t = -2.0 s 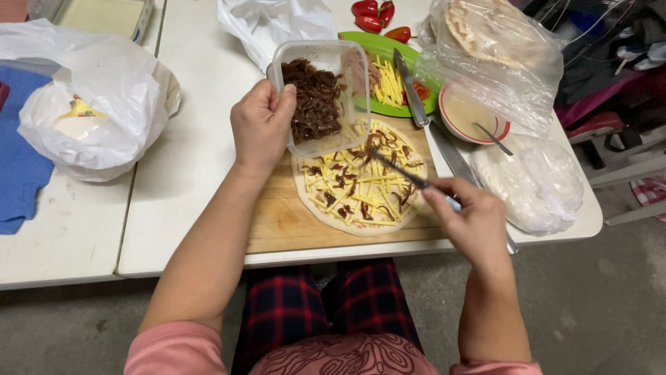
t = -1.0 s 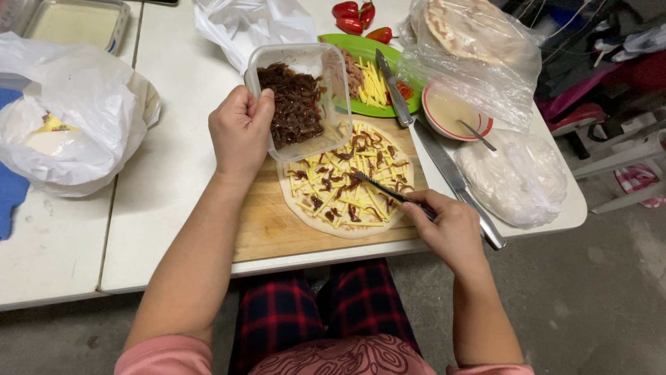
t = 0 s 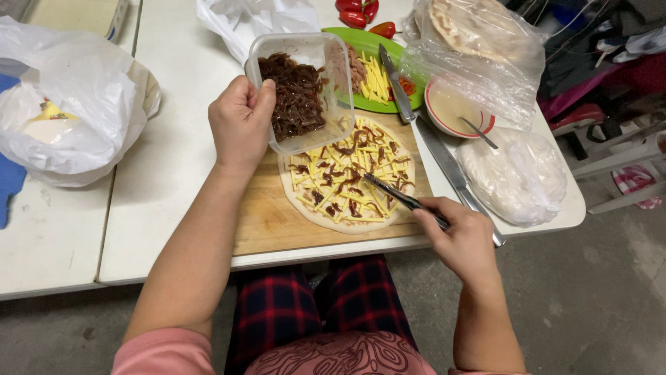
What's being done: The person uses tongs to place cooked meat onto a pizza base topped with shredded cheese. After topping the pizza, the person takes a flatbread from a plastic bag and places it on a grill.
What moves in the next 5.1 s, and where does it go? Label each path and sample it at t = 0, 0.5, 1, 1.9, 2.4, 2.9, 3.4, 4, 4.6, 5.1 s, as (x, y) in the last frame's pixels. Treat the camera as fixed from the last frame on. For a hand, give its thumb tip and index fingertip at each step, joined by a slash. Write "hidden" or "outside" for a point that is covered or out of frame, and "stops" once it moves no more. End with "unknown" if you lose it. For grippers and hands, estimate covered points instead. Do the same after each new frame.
clear plastic container of cooked meat: (302, 91) (302, 90) (302, 91) (320, 101) (323, 100) (327, 108) (316, 99) (311, 98) (310, 97) (322, 102)
metal tongs: (406, 200) (393, 189) (412, 176) (379, 143) (379, 135) (361, 138) (434, 163) (437, 190) (439, 195) (390, 161)
left hand: (269, 83)/(252, 111) (270, 82)/(252, 110) (271, 83)/(251, 110) (290, 92)/(270, 116) (295, 93)/(274, 120) (297, 98)/(273, 122) (286, 92)/(266, 116) (280, 91)/(261, 115) (279, 89)/(259, 115) (291, 95)/(268, 119)
right hand: (418, 212)/(426, 202) (407, 201)/(415, 193) (423, 188)/(431, 181) (387, 157)/(398, 149) (388, 148)/(399, 142) (372, 152)/(381, 148) (444, 178)/(452, 167) (447, 203)/(457, 194) (447, 211)/(456, 200) (404, 176)/(413, 166)

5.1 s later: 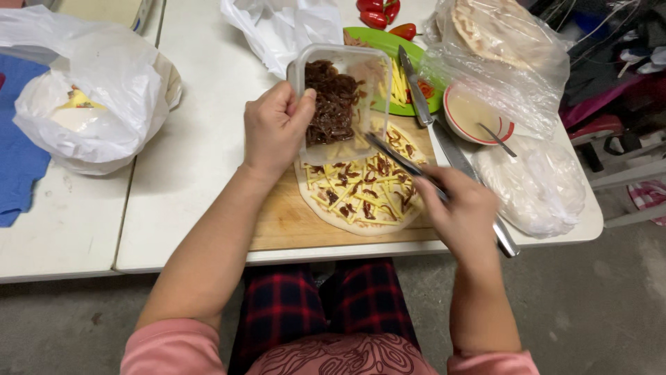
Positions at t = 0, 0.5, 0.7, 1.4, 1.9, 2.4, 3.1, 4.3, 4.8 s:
metal tongs: (406, 165) (387, 137) (398, 138) (426, 212) (440, 194) (385, 151) (420, 158) (402, 169) (393, 153)
right hand: (420, 180)/(430, 171) (393, 149)/(404, 142) (406, 153)/(417, 146) (438, 224)/(448, 213) (451, 211)/(461, 198) (390, 164)/(405, 155) (435, 174)/(441, 164) (416, 185)/(425, 175) (406, 163)/(413, 155)

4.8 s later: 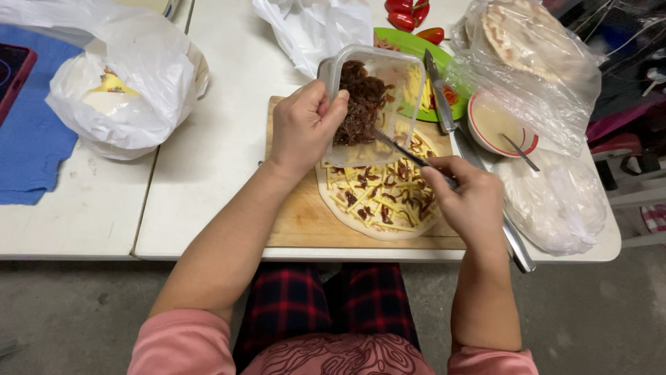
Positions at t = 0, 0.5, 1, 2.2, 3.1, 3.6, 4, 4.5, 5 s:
clear plastic container of cooked meat: (374, 104) (348, 87) (348, 88) (337, 78) (316, 57) (341, 76) (352, 80) (319, 61) (323, 62)
metal tongs: (414, 158) (427, 185) (441, 172) (431, 157) (416, 142) (399, 127) (393, 128) (416, 134) (415, 134)
left hand: (345, 94)/(319, 117) (322, 78)/(299, 102) (319, 79)/(296, 103) (313, 69)/(294, 94) (283, 51)/(264, 81) (311, 66)/(290, 92) (324, 72)/(301, 97) (291, 54)/(273, 81) (293, 55)/(274, 82)
right hand: (426, 169)/(434, 162) (445, 197)/(450, 189) (452, 186)/(459, 176) (443, 172)/(447, 163) (421, 156)/(431, 148) (410, 142)/(420, 134) (400, 138)/(410, 133) (428, 148)/(435, 142) (426, 150)/(435, 144)

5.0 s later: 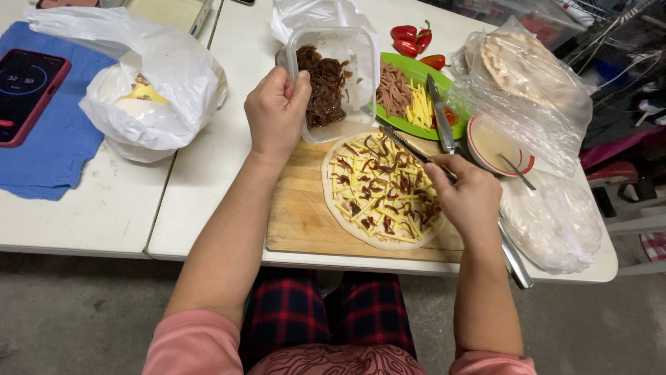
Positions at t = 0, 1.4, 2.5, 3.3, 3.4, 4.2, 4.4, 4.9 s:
clear plastic container of cooked meat: (332, 83) (355, 98) (324, 79) (355, 97) (354, 97) (341, 89) (340, 88) (349, 95)
metal tongs: (416, 152) (388, 143) (401, 154) (389, 144) (391, 142) (412, 168) (414, 164) (391, 129)
left hand: (305, 75)/(286, 99) (334, 91)/(314, 114) (302, 72)/(283, 95) (336, 91)/(314, 111) (335, 90)/(314, 111) (319, 80)/(299, 102) (319, 81)/(299, 104) (318, 83)/(301, 107)
right hand: (427, 167)/(435, 163) (401, 153)/(408, 149) (412, 166)/(424, 161) (399, 154)/(407, 151) (405, 153)/(412, 148) (423, 182)/(430, 174) (424, 177)/(432, 169) (392, 142)/(405, 126)

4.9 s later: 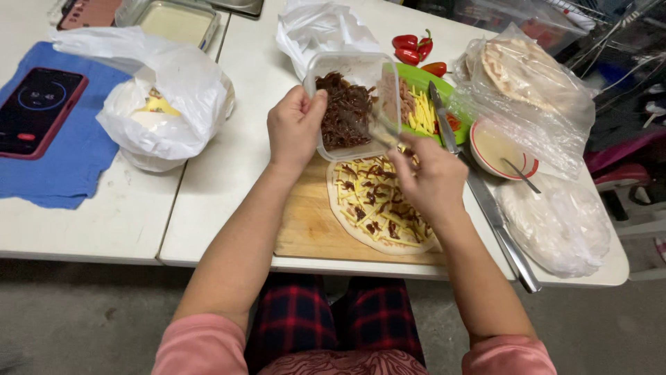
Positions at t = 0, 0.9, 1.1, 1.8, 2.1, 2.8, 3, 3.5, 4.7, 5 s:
clear plastic container of cooked meat: (352, 104) (270, 60) (254, 54) (260, 37) stops
metal tongs: (393, 135) (281, 39) (266, 39) (275, 26) stops
round flatbread with brown spots: (526, 75) (526, 75) (526, 75) (526, 75) (526, 75) (526, 75) (526, 75) (526, 75) (539, 80) (558, 76)
clear plastic bag of flatbreads: (526, 98) (526, 98) (526, 98) (526, 98) (526, 98) (527, 91) (535, 81) (523, 88) (554, 64) (548, 69)
left hand: (322, 93)/(305, 116) (230, 47)/(234, 66) (220, 33)/(227, 52) (271, 83)/(270, 82) (294, 122)/(296, 127) (486, 117)/(495, 104) (474, 90)/(482, 89) (445, 123)/(470, 96) (503, 113)/(512, 109) (476, 113)/(474, 114)
right hand: (395, 149)/(407, 132) (495, 195)/(509, 181) (511, 244)/(520, 233) (523, 243)/(529, 236) (566, 197)/(568, 199) (546, 105)/(555, 108) (558, 101)/(570, 110) (486, 149)/(486, 145) (567, 121)/(562, 103) (573, 113)/(572, 96)

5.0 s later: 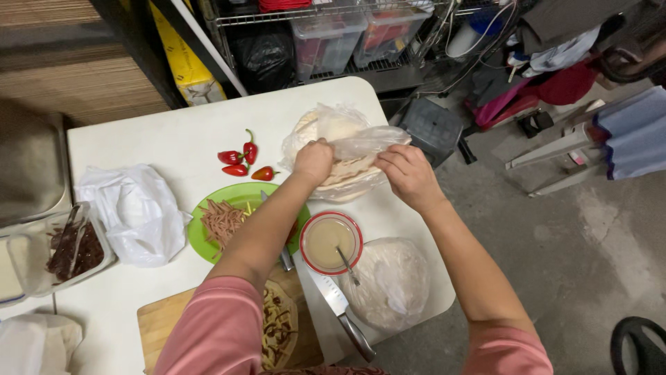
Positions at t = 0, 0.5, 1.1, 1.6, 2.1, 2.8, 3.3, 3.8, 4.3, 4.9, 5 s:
round flatbread with brown spots: (349, 165) (353, 164) (521, 83) (507, 126) (527, 178) (315, 221) (261, 313) (264, 308) (262, 308) stops
left hand: (332, 154)/(333, 151) (328, 159)/(326, 157) (309, 159)/(308, 142) (322, 149)/(317, 134) (338, 157)/(336, 148) (260, 251)/(254, 225) (215, 315)/(210, 308) (220, 306)/(211, 300) (220, 304)/(211, 299) (278, 346)/(259, 303) (279, 342)/(259, 302)
right hand: (386, 170)/(377, 161) (379, 166)/(377, 163) (548, 145)/(555, 130) (545, 178)/(547, 155) (568, 235)/(571, 214) (375, 239)/(384, 214) (310, 306)/(318, 305) (307, 309)/(319, 310) (302, 313)/(319, 292) (290, 307)/(293, 279) (290, 306)/(293, 280)

